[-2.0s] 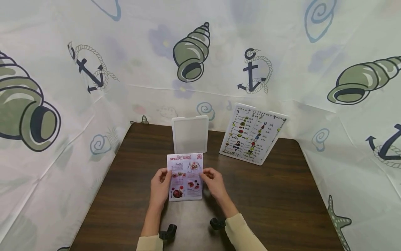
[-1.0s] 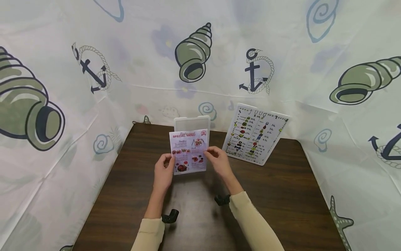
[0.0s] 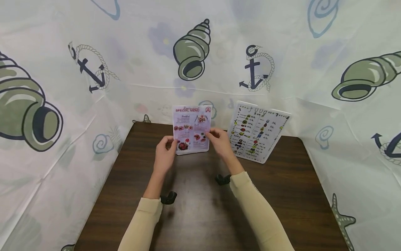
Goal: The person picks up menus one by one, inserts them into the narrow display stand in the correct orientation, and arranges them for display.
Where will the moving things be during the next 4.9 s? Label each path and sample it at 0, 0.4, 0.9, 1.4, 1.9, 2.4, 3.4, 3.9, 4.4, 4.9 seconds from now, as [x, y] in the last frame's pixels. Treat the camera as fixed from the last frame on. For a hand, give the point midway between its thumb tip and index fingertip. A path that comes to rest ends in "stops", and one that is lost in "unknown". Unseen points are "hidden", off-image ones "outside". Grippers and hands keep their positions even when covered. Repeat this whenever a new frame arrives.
pink special menu sheet: [192, 130] [194, 124] [193, 117] [192, 110] [191, 103] [190, 97] [189, 91] [187, 91] [189, 92] [192, 94]
left hand: [172, 139] [171, 135] [170, 136] [170, 130] [167, 122] [165, 117] [164, 111] [163, 111] [166, 112] [169, 113]
right hand: [200, 132] [200, 127] [200, 122] [200, 115] [199, 110] [198, 104] [196, 97] [194, 97] [196, 98] [199, 100]

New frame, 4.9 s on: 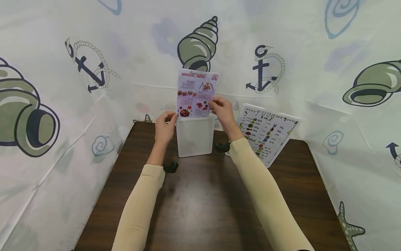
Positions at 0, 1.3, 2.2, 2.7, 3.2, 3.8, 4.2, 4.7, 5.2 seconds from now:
pink special menu sheet: [196, 95] [198, 99] [196, 102] [195, 104] [194, 108] [194, 112] [194, 114] [195, 118] [195, 121]
left hand: [172, 115] [175, 117] [175, 116] [174, 112] [174, 108] [174, 112] [172, 108] stops

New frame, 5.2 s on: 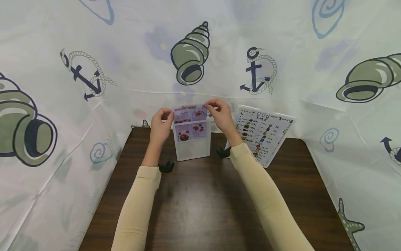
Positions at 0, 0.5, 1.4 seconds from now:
pink special menu sheet: [190, 124] [191, 128] [191, 136]
left hand: [168, 113] [169, 115] [169, 122]
right hand: [201, 105] [201, 110] [201, 118]

